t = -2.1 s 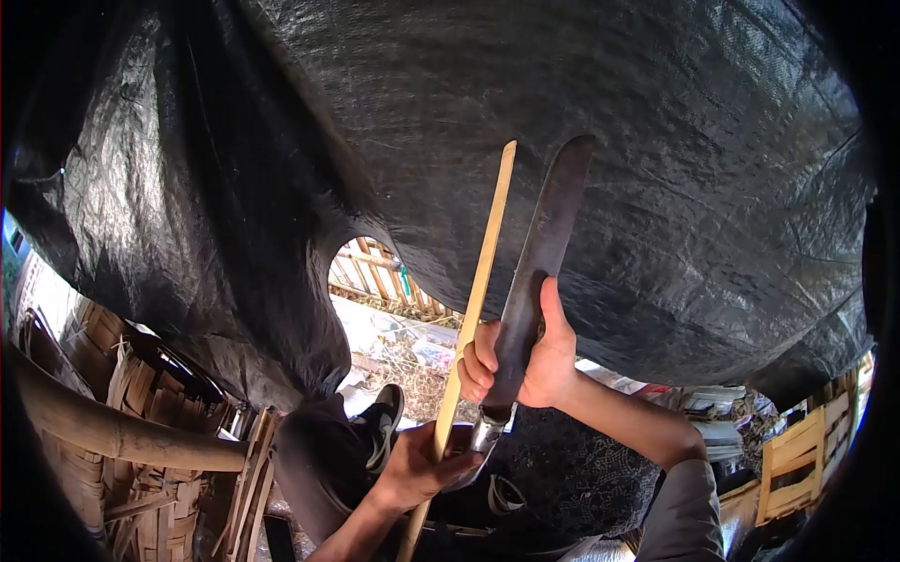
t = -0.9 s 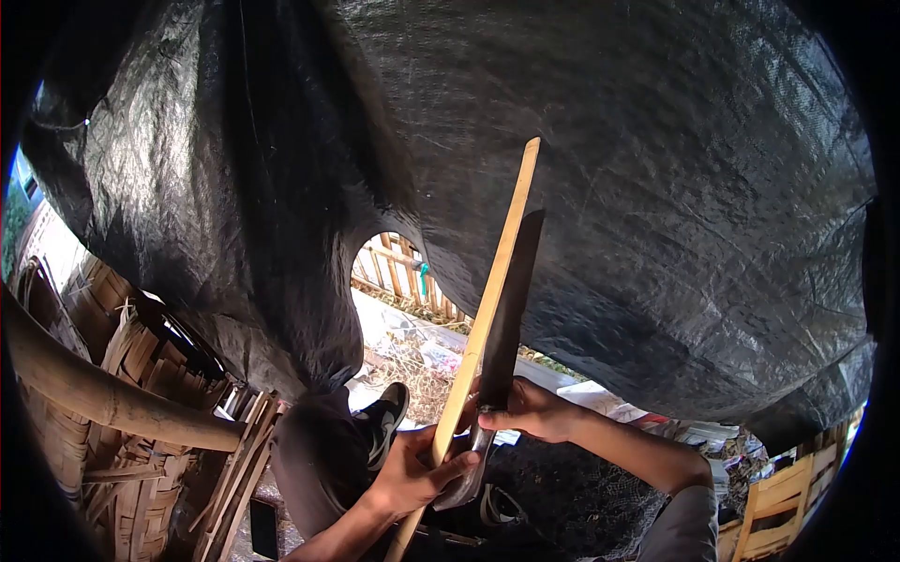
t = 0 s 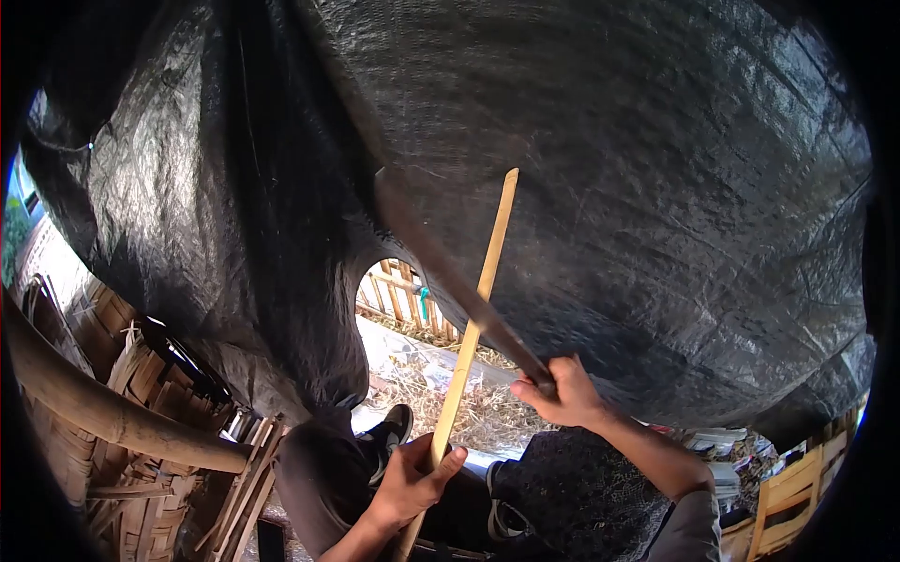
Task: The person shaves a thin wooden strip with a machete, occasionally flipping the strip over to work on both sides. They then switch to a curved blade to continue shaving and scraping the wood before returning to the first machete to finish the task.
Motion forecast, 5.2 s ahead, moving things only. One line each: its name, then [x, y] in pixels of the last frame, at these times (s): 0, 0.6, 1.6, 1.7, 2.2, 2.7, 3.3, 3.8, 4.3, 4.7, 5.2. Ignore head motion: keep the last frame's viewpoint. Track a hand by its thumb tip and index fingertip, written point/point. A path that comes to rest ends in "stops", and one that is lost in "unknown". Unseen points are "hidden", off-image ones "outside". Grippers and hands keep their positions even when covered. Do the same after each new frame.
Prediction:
dark-bladed machete: [478, 309] [443, 449] [449, 404] [450, 378] [455, 311] [446, 337] [459, 282] [507, 257] [570, 359] [529, 423] [493, 416]
thin bamboo strip: [463, 365] [476, 372] [472, 351] [466, 348] [470, 340] [462, 342] [452, 348] [432, 409] [529, 504] [480, 535] [456, 518]
left hand: [460, 451]/[454, 467] [444, 437]/[460, 469] [446, 409]/[457, 447] [443, 404]/[451, 447] [449, 391]/[460, 434] [448, 384]/[456, 425] [441, 391]/[448, 430] [436, 398]/[442, 425] [513, 521]/[515, 522] [473, 544]/[463, 542] [107, 502]/[81, 462]
right hand: [516, 381]/[537, 394] [489, 449]/[512, 397] [490, 407]/[513, 366] [493, 386]/[518, 352] [501, 333]/[530, 330] [489, 337]/[511, 322] [498, 304]/[529, 315] [524, 265]/[546, 301] [593, 411]/[603, 408] [540, 462]/[577, 456] [504, 455]/[539, 453]

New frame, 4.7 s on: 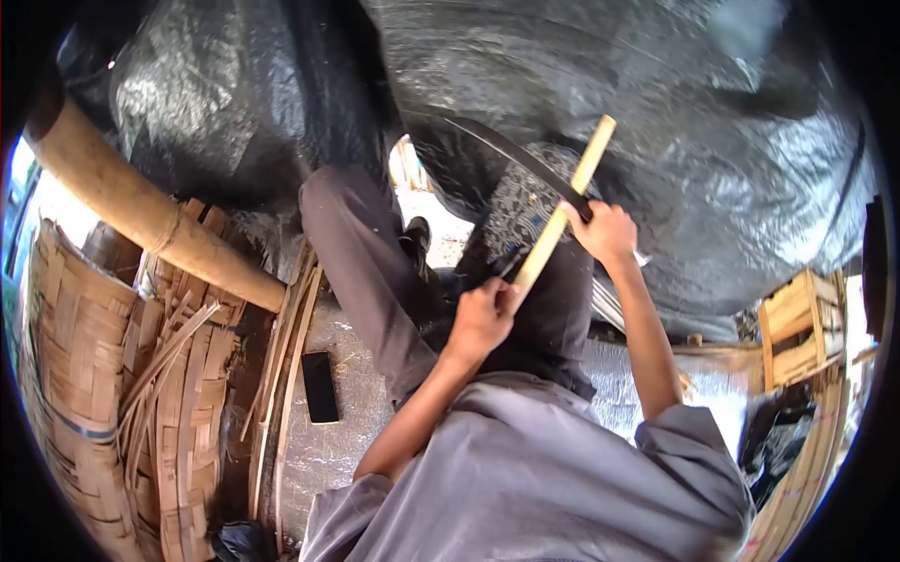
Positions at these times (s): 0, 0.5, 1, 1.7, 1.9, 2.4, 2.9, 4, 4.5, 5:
dark-bladed machete: [548, 178] [516, 182] [506, 186] [530, 178] [529, 176] [508, 193] [478, 208] [475, 175] [472, 183] [479, 162]
thin bamboo strip: [520, 288] [494, 286] [492, 306] [501, 299] [503, 297] [495, 286] [489, 249] [488, 209] [489, 211] [489, 222]
left hand: [517, 289]/[506, 294] [177, 230]/[154, 195] [408, 280]/[414, 279] [328, 394]/[298, 384] [329, 396]/[297, 386] [336, 395]/[305, 387] [347, 290]/[343, 296] [488, 199]/[492, 225] [490, 198]/[492, 226] [485, 222]/[490, 248]
right hand: [562, 208]/[591, 217] [530, 212]/[558, 225] [524, 220]/[552, 232] [532, 210]/[551, 226] [536, 210]/[556, 224] [529, 209]/[548, 209] [511, 219]/[533, 210] [501, 189]/[526, 189] [494, 196]/[523, 200] [498, 178]/[527, 191]

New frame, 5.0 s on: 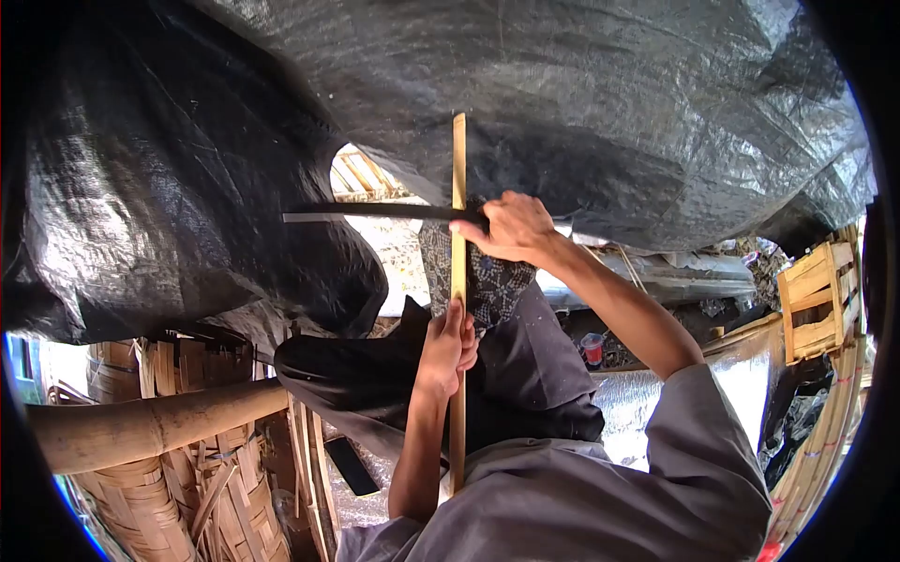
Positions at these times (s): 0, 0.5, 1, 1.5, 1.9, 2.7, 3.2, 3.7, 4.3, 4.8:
dark-bladed machete: [426, 212] [441, 205] [437, 183] [431, 235] [448, 211] [468, 161] [515, 190] [425, 268] [418, 257] [423, 272]
thin bamboo strip: [458, 295] [449, 301] [449, 306] [447, 307] [451, 311] [449, 328] [452, 306] [449, 295] stops
left hand: [452, 297]/[468, 327] [445, 307]/[460, 338] [443, 319]/[458, 347] [441, 320]/[455, 351] [445, 327]/[458, 356] [442, 357]/[455, 388] [445, 329]/[467, 351] [433, 302]/[462, 313] [459, 283]/[461, 304] [458, 298]/[450, 296]
right hand: [456, 232]/[498, 226] [472, 221]/[520, 222] [463, 200]/[519, 207] [462, 248]/[506, 233] [477, 228]/[527, 231] [491, 176]/[538, 205] [538, 217]/[554, 262] [452, 282]/[491, 253] [442, 271]/[485, 248] [454, 272]/[489, 245]

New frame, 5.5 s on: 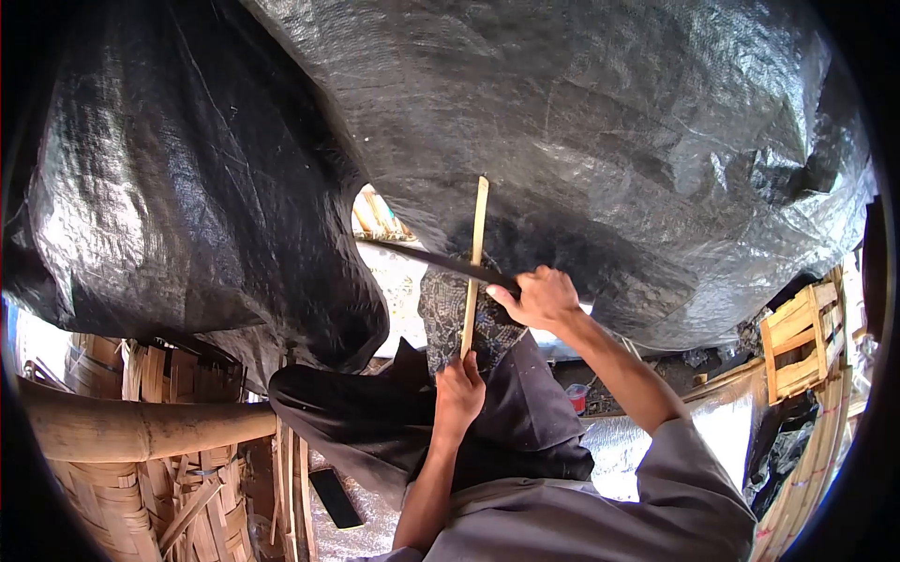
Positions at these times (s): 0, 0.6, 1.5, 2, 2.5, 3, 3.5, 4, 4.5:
dark-bladed machete: [467, 268] [458, 335] [459, 335] [467, 285] [483, 269] [465, 292] [467, 285] [487, 261] [493, 275]
thin bamboo strip: [465, 351] [462, 362] [477, 353] [476, 365] [470, 374] [468, 376] [469, 377] [468, 383] [463, 401]
left hand: [472, 355]/[468, 358] [445, 360]/[469, 380] [468, 351]/[481, 366] [467, 364]/[478, 379] [461, 376]/[474, 389] [458, 385]/[471, 398] [454, 388]/[472, 402] [452, 391]/[472, 404] [449, 399]/[474, 414]
right hand: [490, 294]/[527, 293] [488, 349]/[525, 330] [488, 344]/[526, 322] [496, 307]/[534, 300] [502, 288]/[535, 306] [493, 310]/[536, 321] [498, 299]/[537, 305] [510, 276]/[541, 278] [511, 288]/[547, 296]

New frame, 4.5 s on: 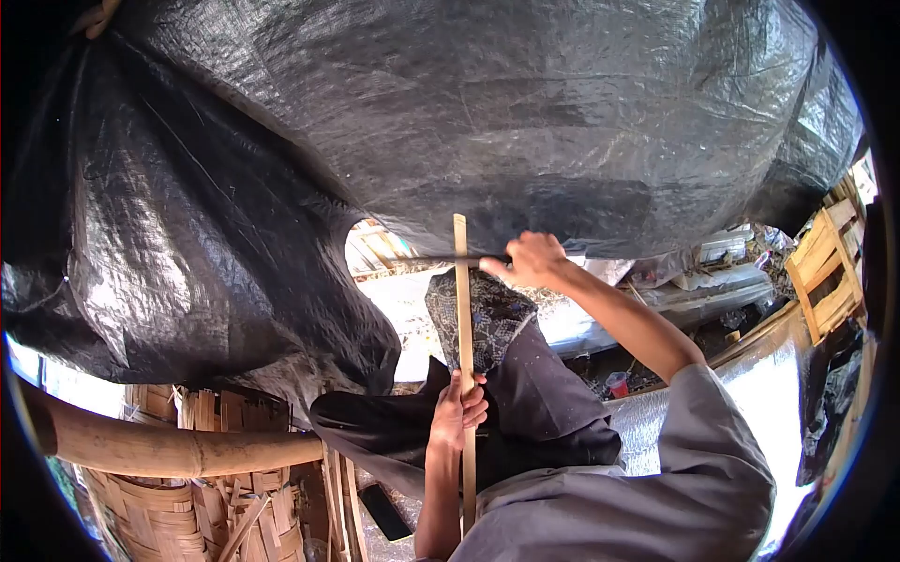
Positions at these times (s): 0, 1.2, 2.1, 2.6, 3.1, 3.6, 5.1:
dark-bladed machete: [470, 260] [458, 345] [451, 324] [451, 311] [511, 325] [557, 340] [446, 335]
thin bamboo strip: [467, 371] [466, 380] [464, 362] [457, 338] [466, 346] [467, 347] [474, 317]
left hand: [453, 370]/[482, 382] [453, 384]/[482, 395] [450, 425]/[483, 433] [462, 373]/[469, 381] [456, 411]/[474, 416] [461, 410]/[481, 418] [466, 348]/[479, 374]
right hand: [485, 265]/[526, 267] [483, 354]/[520, 328] [480, 337]/[512, 319] [480, 332]/[513, 318] [524, 350]/[546, 349] [581, 356]/[593, 389] [481, 350]/[509, 330]

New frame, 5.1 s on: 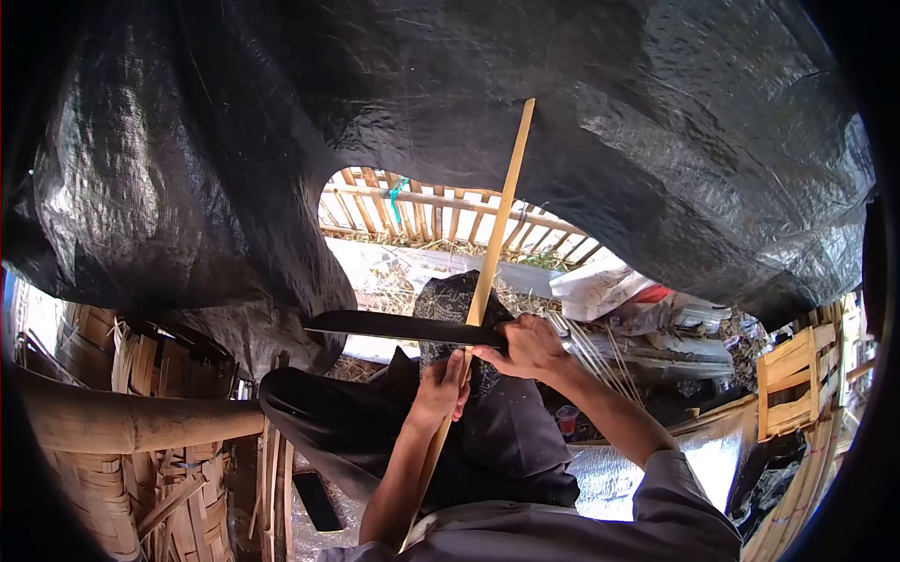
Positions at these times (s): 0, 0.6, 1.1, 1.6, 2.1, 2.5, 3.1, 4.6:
dark-bladed machete: [436, 330] [427, 345] [446, 321] [426, 326] [418, 309] [425, 268] [427, 297] [434, 270]
thin bamboo strip: [475, 316] [460, 326] [458, 351] [460, 313] [458, 303] [446, 362] [449, 330] [437, 364]
left hand: [460, 349]/[466, 381] [451, 368]/[460, 397] [445, 404]/[456, 436] [443, 341]/[456, 376] [447, 330]/[458, 368] [434, 409]/[442, 444] [450, 322]/[459, 343] [446, 424]/[438, 437]
right hand: [474, 355]/[505, 340] [458, 363]/[502, 348] [474, 345]/[508, 337] [460, 342]/[496, 317] [449, 327]/[485, 313] [450, 288]/[492, 294] [455, 321]/[493, 311] [458, 291]/[496, 293]

